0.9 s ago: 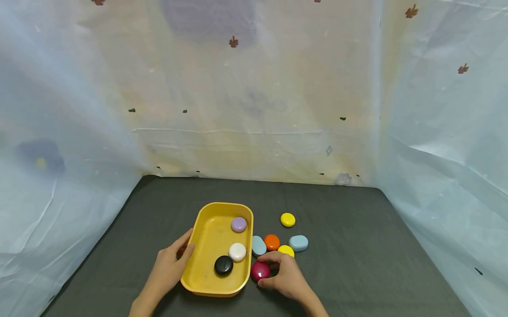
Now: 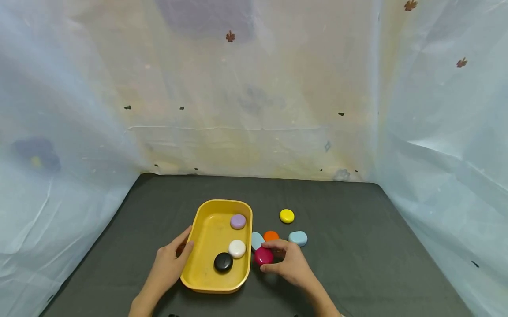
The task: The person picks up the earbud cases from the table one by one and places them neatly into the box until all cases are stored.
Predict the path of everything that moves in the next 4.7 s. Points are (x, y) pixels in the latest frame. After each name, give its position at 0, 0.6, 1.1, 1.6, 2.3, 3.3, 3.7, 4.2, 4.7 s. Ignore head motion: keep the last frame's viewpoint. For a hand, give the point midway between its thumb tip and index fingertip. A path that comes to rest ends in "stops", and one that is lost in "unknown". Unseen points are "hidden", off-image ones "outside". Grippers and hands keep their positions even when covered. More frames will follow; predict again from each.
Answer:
round magenta earbud case: (264, 256) (269, 230) (258, 221) (235, 230) (220, 243) (212, 239) stops
right hand: (258, 257) (263, 232) (252, 223) (229, 232) (213, 246) (260, 235) (274, 238) (296, 232) (298, 233)

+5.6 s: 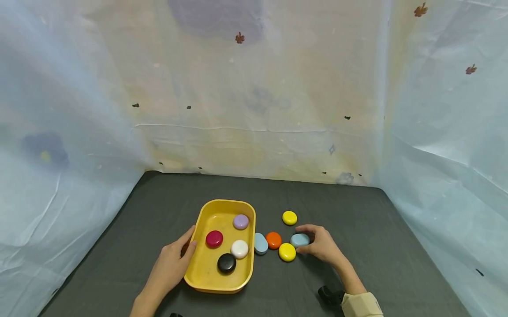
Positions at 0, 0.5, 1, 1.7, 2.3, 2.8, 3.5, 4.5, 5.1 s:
light blue oval earbud case: (300, 240) (300, 242) (301, 241) (301, 241) (294, 239) (284, 239) (258, 242) (236, 235) (236, 231)
right hand: (293, 241) (295, 245) (296, 244) (296, 243) (289, 241) (278, 241) (252, 242) (230, 236) (230, 232)

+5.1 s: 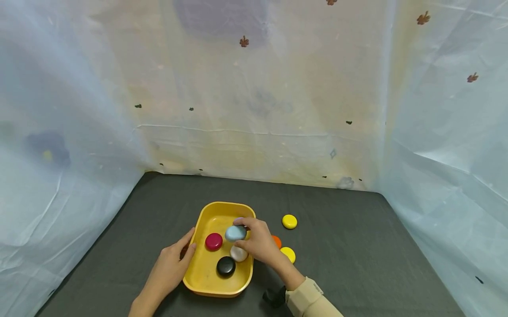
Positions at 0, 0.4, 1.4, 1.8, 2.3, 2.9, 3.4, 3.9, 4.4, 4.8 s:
right hand: (230, 235) (237, 231) (282, 243) (285, 250) (284, 252) (283, 259) stops

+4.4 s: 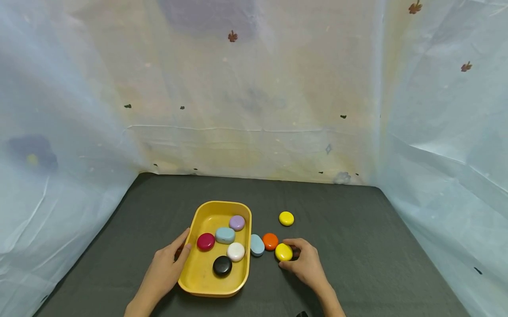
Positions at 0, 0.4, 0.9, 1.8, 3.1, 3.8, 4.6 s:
round yellow earbud case: (283, 253) (283, 252) (279, 245) (246, 243) (218, 251) (213, 254) (213, 254)
right hand: (278, 255) (278, 255) (274, 246) (240, 246) (218, 251) (251, 227) (287, 207)

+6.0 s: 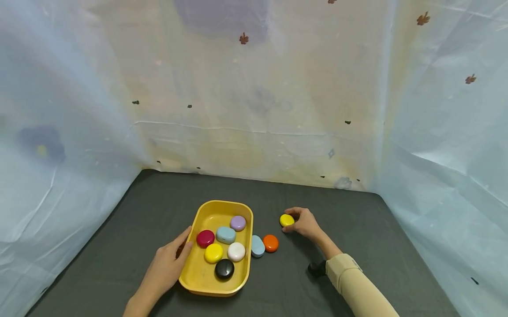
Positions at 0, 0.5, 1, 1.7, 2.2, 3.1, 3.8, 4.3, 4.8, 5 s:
round yellow earbud case: (287, 220) (287, 221) (290, 219) (291, 222) (287, 226) (285, 231) (280, 232) (275, 234) (251, 248) (245, 251)
right hand: (281, 222) (281, 223) (285, 222) (285, 224) (282, 227) (279, 233) (275, 234) (268, 236) (245, 252) (238, 255)

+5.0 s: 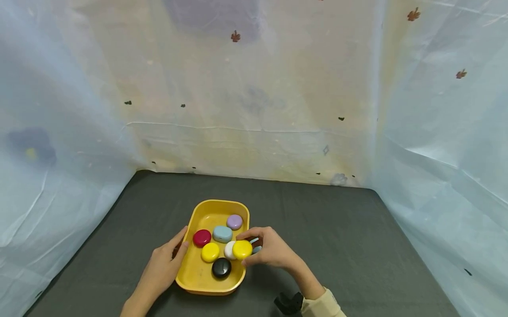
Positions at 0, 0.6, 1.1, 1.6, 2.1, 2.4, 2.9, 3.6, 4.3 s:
round yellow earbud case: (242, 249) (232, 269) (225, 280) stops
right hand: (235, 253) (232, 250) (258, 233) (262, 239) (260, 243) (260, 245) (261, 245) (262, 238) (250, 241)

